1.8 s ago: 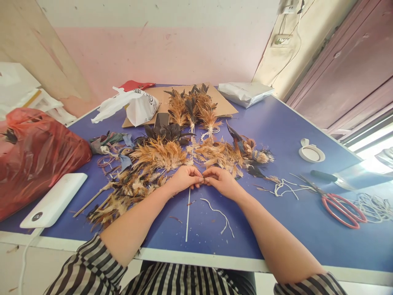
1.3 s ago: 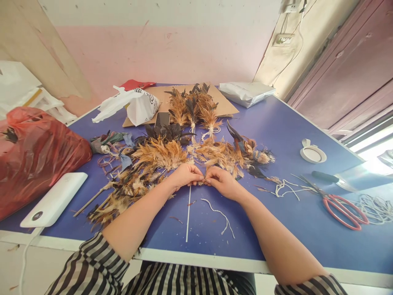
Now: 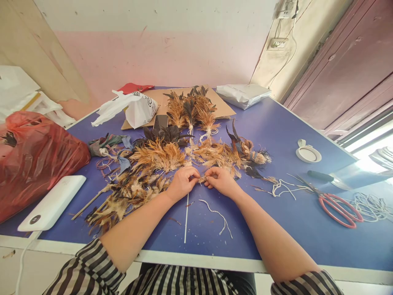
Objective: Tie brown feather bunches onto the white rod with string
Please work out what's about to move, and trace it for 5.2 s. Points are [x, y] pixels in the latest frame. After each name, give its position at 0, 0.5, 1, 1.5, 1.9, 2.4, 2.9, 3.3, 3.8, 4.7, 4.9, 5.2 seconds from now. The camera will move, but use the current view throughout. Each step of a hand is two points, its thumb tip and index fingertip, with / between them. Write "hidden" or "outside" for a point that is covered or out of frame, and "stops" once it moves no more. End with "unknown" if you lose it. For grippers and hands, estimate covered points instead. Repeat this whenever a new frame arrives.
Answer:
small brown feather bunch: [202, 179] [204, 179] [203, 173] [209, 162] [229, 167] [227, 163] [218, 154] [228, 155] [211, 176] [206, 177] [204, 173] [210, 173]
left hand: [197, 178]/[200, 180] [197, 183]/[197, 185] [200, 175]/[199, 178] [176, 157]/[174, 158] [180, 157]/[180, 158] [217, 184]/[213, 188] [213, 190]/[211, 193] [206, 181]/[208, 181] [203, 174]/[205, 162] [202, 173]/[201, 174] [201, 171]/[200, 171] [201, 172]/[203, 170]
right hand: [207, 179]/[206, 178] [214, 179]/[214, 181] [210, 177]/[208, 178] [220, 165]/[217, 160] [239, 164]/[238, 166] [234, 160]/[233, 161] [222, 153]/[218, 150] [230, 157]/[231, 158] [218, 187]/[218, 187] [215, 181]/[208, 165] [208, 180]/[205, 173] [215, 176]/[217, 177]

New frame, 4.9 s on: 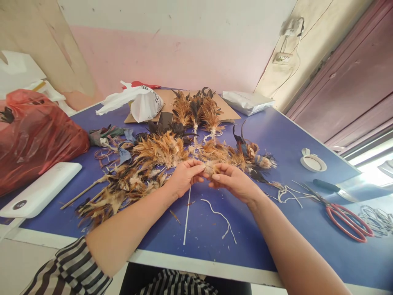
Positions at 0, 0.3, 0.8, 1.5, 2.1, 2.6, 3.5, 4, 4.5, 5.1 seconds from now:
small brown feather bunch: [209, 170] [215, 170] [218, 177] [207, 158] [213, 161] [213, 161] [213, 160] [214, 161] [214, 162] [213, 166]
left hand: [207, 167]/[205, 168] [207, 169]/[207, 168] [214, 187]/[212, 187] [205, 169]/[203, 168] [209, 174]/[207, 173] [209, 175]/[209, 174] [210, 175]/[208, 173] [211, 175]/[207, 174] [211, 176]/[208, 175] [214, 179]/[212, 179]
right hand: [215, 177]/[211, 170] [221, 173]/[222, 176] [223, 172]/[221, 173] [214, 175]/[212, 184] [218, 166]/[218, 170] [215, 168]/[216, 172] [213, 170]/[214, 174] [212, 171]/[213, 175] [212, 172]/[213, 176] [210, 176]/[212, 174]

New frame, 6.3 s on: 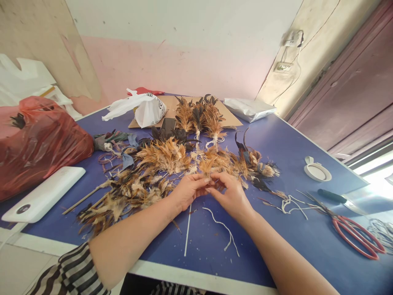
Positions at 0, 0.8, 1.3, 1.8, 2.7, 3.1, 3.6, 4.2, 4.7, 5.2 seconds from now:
small brown feather bunch: [209, 167] [215, 173] [215, 171] [201, 163] [198, 162] [197, 162] [203, 165] [208, 163] [207, 165] [202, 163]
left hand: [211, 180]/[213, 181] [218, 187]/[217, 190] [218, 189]/[219, 191] [208, 176]/[209, 178] [206, 174]/[205, 176] [205, 174]/[204, 176] [206, 177]/[209, 174] [209, 178]/[209, 178] [210, 179]/[210, 182] [206, 177]/[207, 178]
right hand: [211, 187]/[210, 179] [214, 183]/[215, 187] [214, 183]/[215, 185] [228, 173]/[227, 176] [218, 156]/[214, 157] [218, 157]/[218, 159] [213, 172]/[213, 176] [210, 174]/[206, 175] [213, 173]/[210, 171] [223, 161]/[222, 161]

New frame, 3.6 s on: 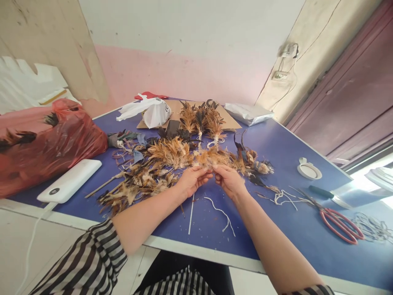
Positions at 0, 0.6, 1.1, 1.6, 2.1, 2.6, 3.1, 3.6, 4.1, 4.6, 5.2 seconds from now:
left hand: [208, 171]/[211, 170] [211, 172]/[211, 172] [212, 173]/[211, 176] [208, 172]/[209, 173] [207, 171]/[209, 172] [209, 172]/[211, 171] [209, 172]/[210, 173] [214, 174]/[214, 177] [207, 169]/[209, 170] [205, 168]/[208, 169] [207, 163]/[210, 164]
right hand: [215, 167]/[214, 171] [212, 168]/[208, 170] [214, 168]/[212, 167] [224, 160]/[223, 160] [229, 159]/[230, 161] [214, 169]/[211, 169] [211, 171]/[210, 173] [214, 172]/[214, 173] [240, 161]/[240, 162] [231, 167]/[230, 167] [232, 163]/[233, 164]

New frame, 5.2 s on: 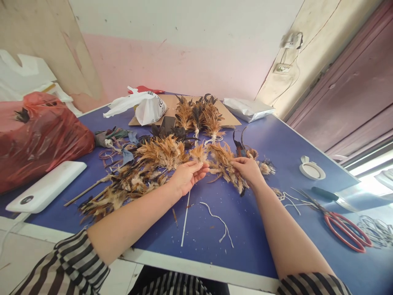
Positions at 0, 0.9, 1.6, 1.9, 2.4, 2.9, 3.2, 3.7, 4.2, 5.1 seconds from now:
small brown feather bunch: [198, 154] [214, 153] [217, 152] [215, 151] [220, 139] [221, 149] [223, 148] [214, 150] [206, 153] [212, 157]
left hand: [203, 164]/[206, 164] [220, 161]/[221, 161] [222, 159]/[222, 157] [221, 159]/[220, 157] [225, 150]/[226, 150] [226, 153]/[227, 152] [222, 154]/[223, 154] [215, 158]/[216, 158] [206, 159]/[209, 158] [210, 164]/[212, 166]
right hand: [231, 163]/[231, 163] [232, 161]/[231, 163] [233, 160]/[235, 162] [245, 154]/[247, 157] [247, 153]/[248, 156] [240, 155]/[240, 159] [233, 157]/[235, 159] [220, 163]/[221, 165] [219, 164]/[216, 168] [215, 171]/[214, 175]

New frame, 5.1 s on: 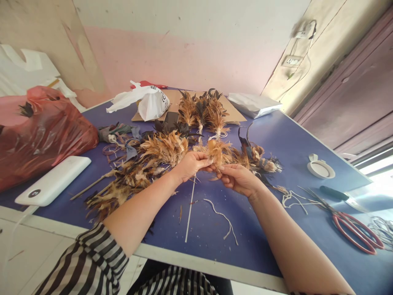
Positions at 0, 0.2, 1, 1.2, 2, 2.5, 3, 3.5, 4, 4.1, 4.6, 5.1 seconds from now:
small brown feather bunch: [217, 153] [218, 153] [218, 154] [212, 150] [208, 143] [213, 148] [213, 148] [214, 149] stops
left hand: [214, 161]/[217, 163] [215, 162]/[217, 164] [219, 166]/[222, 166] [216, 161]/[218, 160] [212, 154]/[215, 152] [217, 159]/[220, 158] [218, 160]/[220, 159] [218, 160]/[220, 160] [218, 160]/[222, 159] [219, 161]/[222, 160] [220, 162]/[224, 164] [218, 161]/[219, 162]
right hand: [220, 168]/[218, 172] [218, 170]/[216, 174] [218, 166]/[220, 174] [214, 171]/[215, 179] [216, 169]/[214, 174] [215, 171]/[214, 174] [214, 172]/[219, 176] [218, 171]/[216, 173] [221, 166]/[219, 171] [220, 167]/[219, 171] [217, 168]/[219, 171] [221, 161]/[220, 164]

